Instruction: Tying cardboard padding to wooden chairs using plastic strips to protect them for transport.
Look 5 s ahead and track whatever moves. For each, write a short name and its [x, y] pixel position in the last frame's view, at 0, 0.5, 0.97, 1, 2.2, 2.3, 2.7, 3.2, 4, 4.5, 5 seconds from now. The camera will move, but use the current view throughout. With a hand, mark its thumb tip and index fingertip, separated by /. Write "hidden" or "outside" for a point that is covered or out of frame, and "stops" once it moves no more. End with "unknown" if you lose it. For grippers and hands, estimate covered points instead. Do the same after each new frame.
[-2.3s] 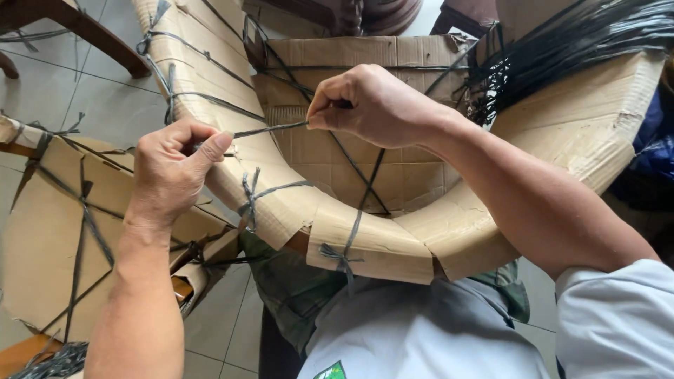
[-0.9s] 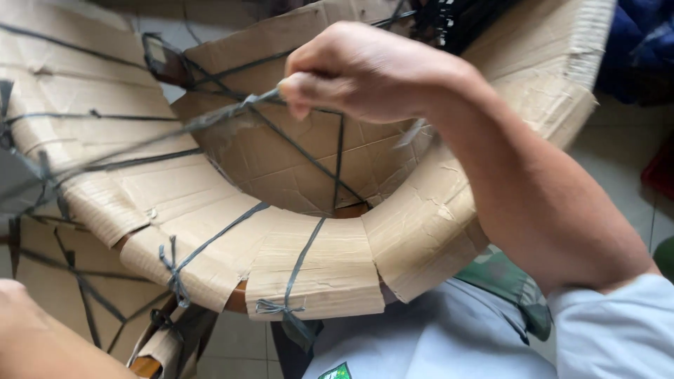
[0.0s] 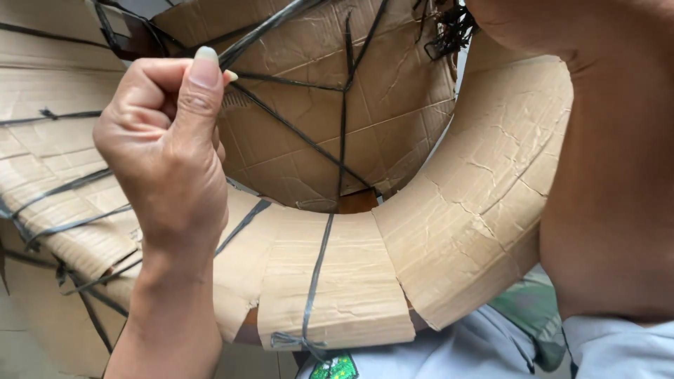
dark grey plastic tying strip: [240, 45] [271, 90] [304, 125] [310, 126] [355, 203] [353, 211] [379, 282] outside [460, 375] outside [458, 368]
left hand: [203, 59]/[215, 94] [262, 101]/[285, 91] [290, 128]/[287, 130] [295, 130]/[291, 131] [349, 211]/[348, 208] [346, 219]/[343, 211] [359, 299]/[315, 297] outside outside outside [438, 363]/[446, 349]
right hand: [317, 41]/[331, 49] [290, 49]/[301, 50] unknown

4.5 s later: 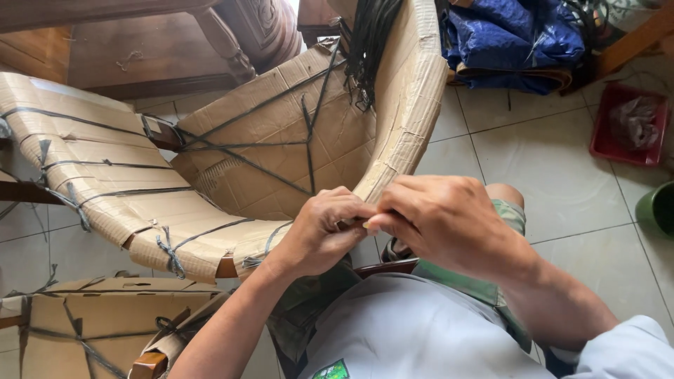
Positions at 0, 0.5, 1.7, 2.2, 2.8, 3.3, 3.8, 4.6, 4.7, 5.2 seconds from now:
dark grey plastic tying strip: [358, 219] [376, 197] [380, 195] [366, 193] [358, 202] [351, 213] [348, 206] [364, 218] [362, 217] [381, 223]
left hand: [368, 226]/[376, 217] [365, 201]/[375, 202] [369, 195]/[368, 192] [364, 194]/[362, 189] [363, 174]/[354, 191] [352, 163]/[350, 161] [356, 221]/[342, 219] [346, 219]/[340, 215] [343, 211]/[332, 212] [369, 205]/[370, 217]
right hand: [370, 227]/[390, 216] [380, 220]/[383, 199] [454, 187]/[454, 204] [373, 202]/[375, 168] [359, 210]/[360, 194] [364, 217]/[363, 217] [367, 213]/[361, 215] [387, 228]/[388, 231] [389, 233]/[390, 237] [412, 238]/[407, 247]

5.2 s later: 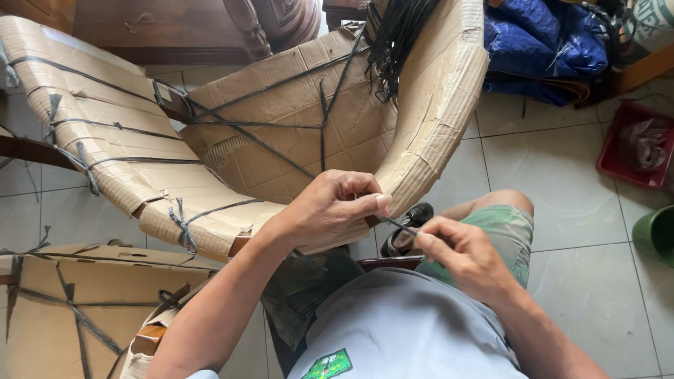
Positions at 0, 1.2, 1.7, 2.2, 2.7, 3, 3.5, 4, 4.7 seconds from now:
dark grey plastic tying strip: [394, 221] [397, 203] [379, 194] [375, 191] [370, 186] [383, 189] [375, 198] [375, 212] [372, 206]
left hand: [387, 201]/[385, 214] [394, 221]/[388, 209] [389, 218]/[387, 211] [387, 217]/[383, 215] [383, 202]/[378, 203] [376, 192]/[373, 181] [375, 215]/[370, 183] [370, 217]/[369, 199] [370, 225]/[369, 212]
right hand: [422, 239]/[415, 247] [399, 186]/[416, 208] [408, 167]/[391, 173] [397, 208]/[385, 202] [382, 213]/[387, 200] [385, 203]/[394, 194] [395, 208]/[385, 195] [385, 209]/[381, 215] [386, 215]/[385, 218]

